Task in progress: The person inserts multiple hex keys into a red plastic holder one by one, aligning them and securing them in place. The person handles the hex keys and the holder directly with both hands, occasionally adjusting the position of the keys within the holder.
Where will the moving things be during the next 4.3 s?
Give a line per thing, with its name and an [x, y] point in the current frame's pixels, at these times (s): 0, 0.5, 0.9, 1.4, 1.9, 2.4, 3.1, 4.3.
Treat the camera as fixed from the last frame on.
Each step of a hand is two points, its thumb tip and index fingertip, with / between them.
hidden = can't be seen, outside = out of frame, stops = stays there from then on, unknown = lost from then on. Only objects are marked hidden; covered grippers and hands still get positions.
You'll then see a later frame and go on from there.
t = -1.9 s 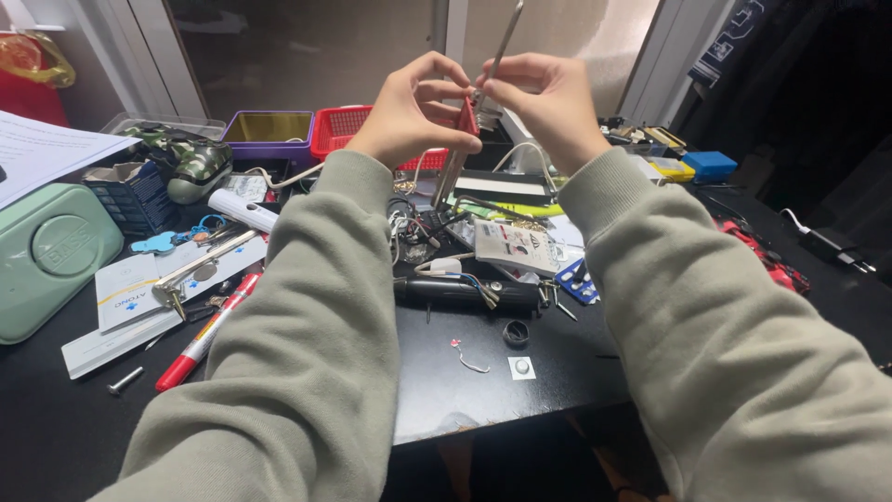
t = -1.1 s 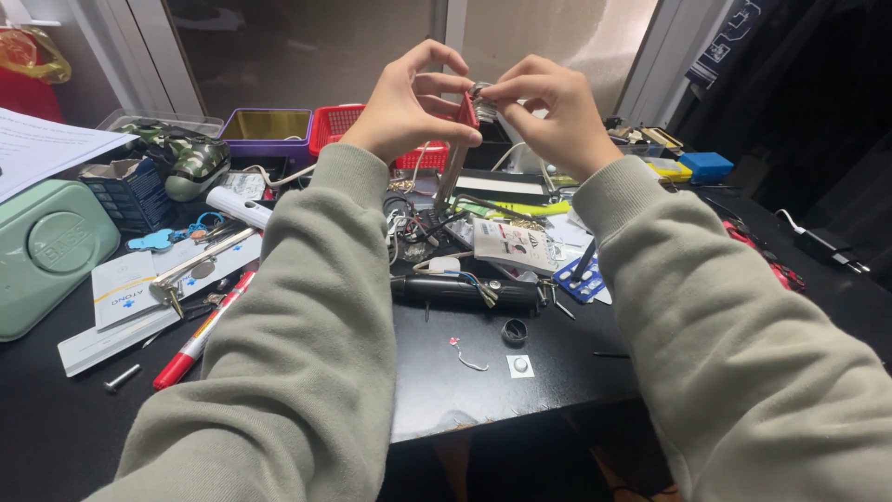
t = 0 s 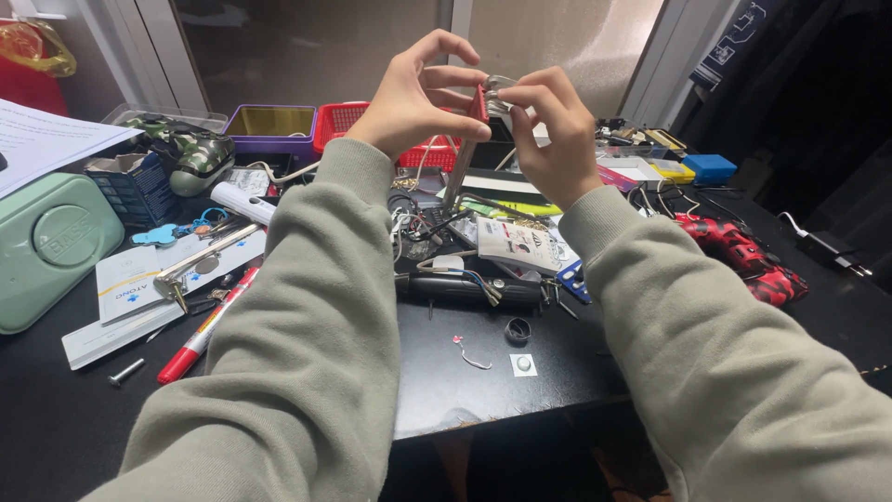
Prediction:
red holder with hex keys: [479, 107] [481, 112] [477, 101] [474, 106] [446, 88] [434, 96] [456, 110] [435, 103]
long steel hex key: hidden hidden hidden hidden [474, 187] [496, 163] [498, 60] hidden
left hand: [491, 136]/[473, 70] [497, 144]/[479, 73] [488, 121]/[464, 67] [491, 132]/[479, 96] [475, 111]/[465, 67] [457, 129]/[451, 69] [474, 144]/[460, 60] [455, 121]/[428, 83]
right hand: [511, 104]/[501, 99] [513, 107]/[504, 101] [510, 100]/[501, 86] [526, 87]/[508, 89] [496, 201]/[478, 199] [505, 159]/[502, 162] [531, 26]/[531, 23] [506, 192]/[494, 192]

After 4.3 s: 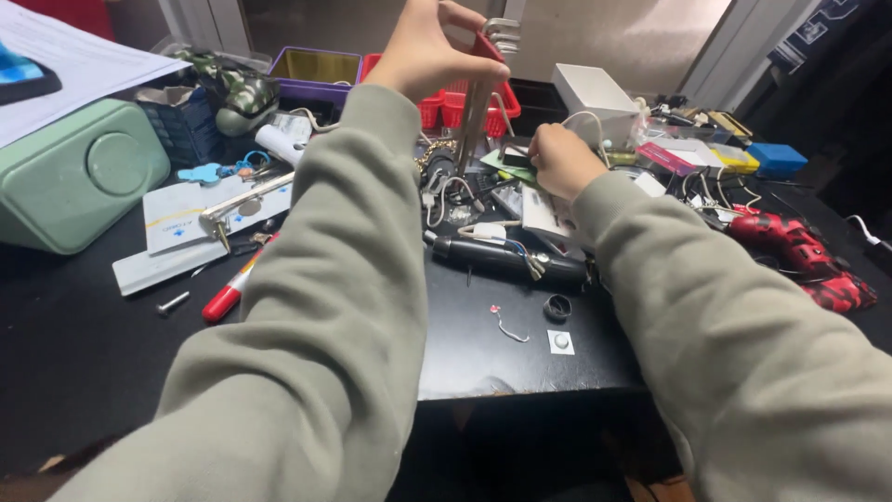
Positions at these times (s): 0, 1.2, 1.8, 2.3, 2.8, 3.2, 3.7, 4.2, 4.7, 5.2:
red holder with hex keys: [486, 52] [60, 93] [61, 141] [138, 130] [204, 138] [214, 96] [228, 62] [337, 43] [403, 58] [452, 93]
largest silver hex key: [249, 195] [242, 210] [221, 133] [207, 2] [235, 30] [216, 48] [218, 173] hidden hidden hidden
left hand: [507, 74]/[481, 29] [120, 112]/outside [136, 171]/outside [202, 166]/[75, 14] [257, 171]/[173, 39] [237, 126]/[177, 9] [230, 85]/outside [274, 18]/outside [341, 36]/[368, 15] [456, 89]/[456, 54]
right hand: [546, 161]/[533, 160] [311, 191]/[296, 190] [247, 121]/[224, 123] outside outside [232, 9]/outside [260, 18]/[231, 13] [402, 44]/[346, 63] [422, 72]/[409, 69] [449, 96]/[436, 80]

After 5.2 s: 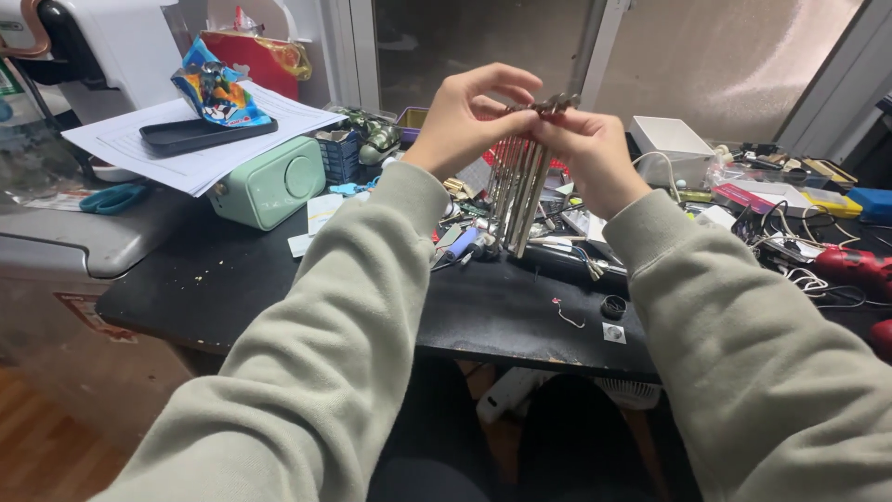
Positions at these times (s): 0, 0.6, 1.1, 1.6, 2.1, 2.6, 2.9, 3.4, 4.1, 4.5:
red holder with hex keys: [537, 121] [545, 130] [545, 125] [549, 125] [550, 127] [557, 121] [580, 110] [595, 124] [650, 119] [641, 147]
left hand: [539, 116]/[540, 94] [554, 127]/[553, 119] [549, 121]/[545, 115] [554, 130]/[546, 106] [543, 136]/[530, 124] [540, 128]/[537, 117] [504, 182]/[504, 181] [509, 253]/[503, 230] [509, 252]/[510, 254] [537, 248]/[516, 248]
right hand: [534, 125]/[525, 116] [542, 137]/[533, 130] [543, 132]/[535, 129] [547, 136]/[539, 131] [550, 134]/[546, 123] [559, 124]/[555, 116] [589, 119]/[581, 104] [600, 126]/[601, 124] [659, 121]/[647, 115] [647, 150]/[650, 143]

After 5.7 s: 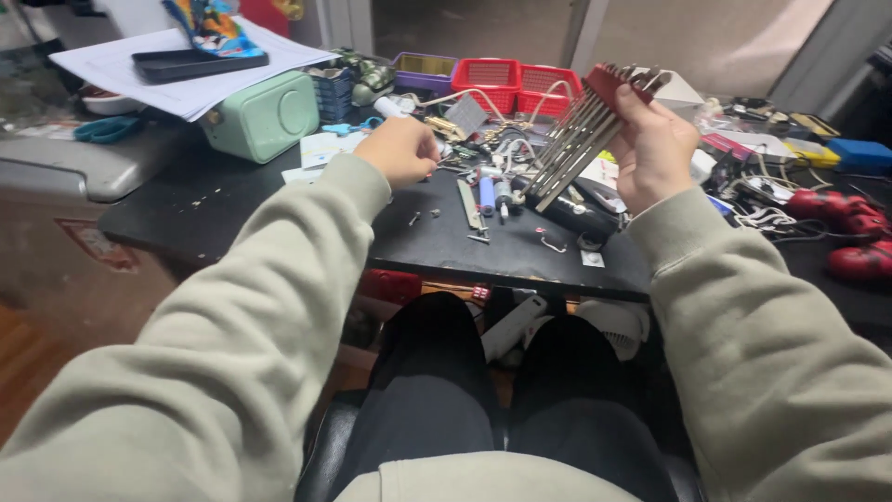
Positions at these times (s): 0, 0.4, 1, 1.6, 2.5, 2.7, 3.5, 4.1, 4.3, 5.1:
red holder with hex keys: [616, 88] [655, 97] [743, 100] [856, 116] outside outside outside [809, 89] [808, 85] [816, 84]
small white printed box: [602, 172] [602, 172] [602, 172] [602, 172] [602, 172] [602, 172] [602, 172] [602, 172] [602, 172] [625, 123]
blue pill blister pack: [693, 208] [693, 208] [693, 208] [693, 208] [719, 210] [707, 213] [685, 206] stops
left hand: [426, 163]/[433, 167] [449, 152]/[455, 160] [560, 153]/[557, 156] [654, 184]/[651, 189] [707, 235]/[699, 196] [695, 206]/[686, 194] [637, 142]/[635, 143] [542, 173]/[546, 165] [535, 169]/[545, 173] [585, 160]/[595, 115]
right hand: [618, 90]/[617, 81] [659, 96]/[662, 97] [741, 97]/[745, 99] [854, 112]/[853, 114] outside outside outside [803, 86]/[802, 86] [803, 85]/[801, 84] [810, 80]/[814, 79]

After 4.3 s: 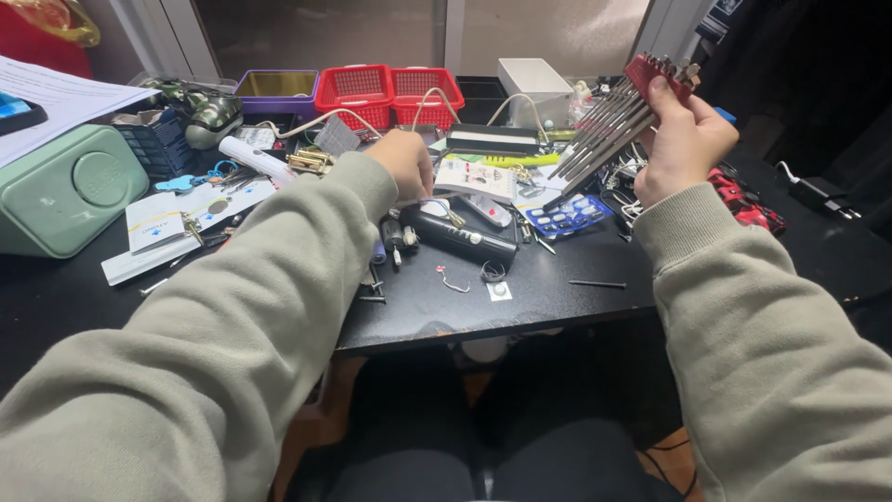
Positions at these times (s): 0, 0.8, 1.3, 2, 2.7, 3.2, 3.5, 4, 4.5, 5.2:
red holder with hex keys: [656, 79] [663, 76] [644, 77] [644, 78] [641, 78] [640, 85] [623, 89] [616, 85] [603, 75] [555, 70]
small white printed box: [475, 177] [494, 145] [511, 168] [508, 160] [512, 167] [501, 170] stops
translucent white plastic case: [485, 211] [485, 211] [485, 211] [482, 135] [490, 140] [491, 146] [485, 130] [482, 138] [459, 165] [495, 211]
left hand: [418, 195]/[430, 198] [469, 175]/[469, 124] [488, 221]/[513, 105] [480, 142]/[495, 122] [463, 172]/[476, 183] [483, 195]/[476, 168] [472, 179]/[474, 154] [468, 193]/[466, 162] [480, 144]/[463, 134] outside/[500, 10]
right hand: [652, 80]/[651, 79] [657, 73]/[660, 71] [641, 73]/[642, 75] [639, 78]/[640, 79] [637, 76]/[638, 76] [637, 83]/[637, 82] [620, 88]/[621, 85] [613, 80]/[616, 78] [598, 65]/[609, 66] [558, 74]/[560, 74]

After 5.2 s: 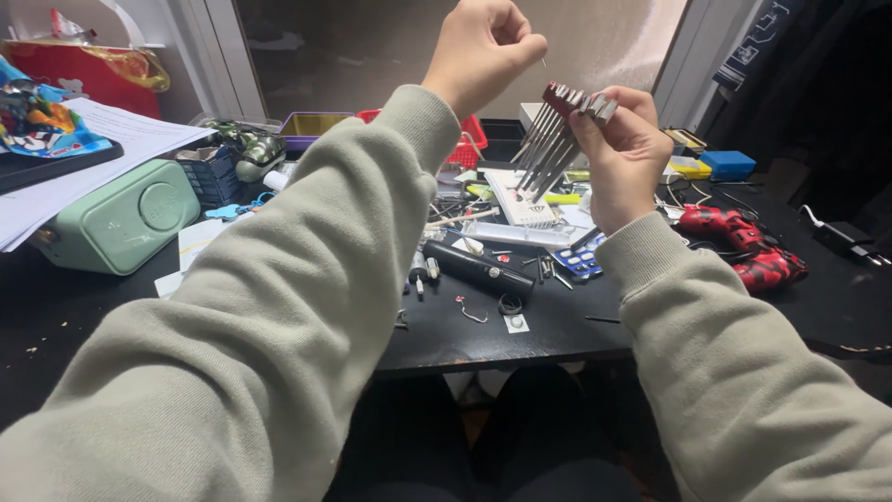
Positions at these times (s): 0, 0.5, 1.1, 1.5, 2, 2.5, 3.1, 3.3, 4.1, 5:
red holder with hex keys: [573, 106] [562, 107] [557, 101] [562, 96] [557, 111] [541, 137] [554, 116] [556, 113] [524, 126] [506, 107]
tiny thin hex key: [542, 60] [533, 73] [536, 64] [532, 53] [530, 74] [518, 98] [525, 119] hidden hidden hidden
left hand: [537, 45]/[524, 55] [534, 58]/[524, 72] [546, 33]/[525, 50] [528, 26]/[521, 43] [531, 48]/[524, 59] [521, 74]/[520, 94] [529, 99]/[526, 105] [521, 94]/[522, 103] [503, 103]/[502, 107] [506, 124]/[510, 106]
right hand: [576, 110]/[577, 110] [563, 109]/[567, 108] [558, 106]/[563, 97] [564, 99]/[569, 91] [555, 112]/[558, 109] [536, 140]/[542, 134] [556, 118]/[562, 115] [561, 115]/[563, 114] [517, 126]/[526, 107] [509, 114]/[507, 98]

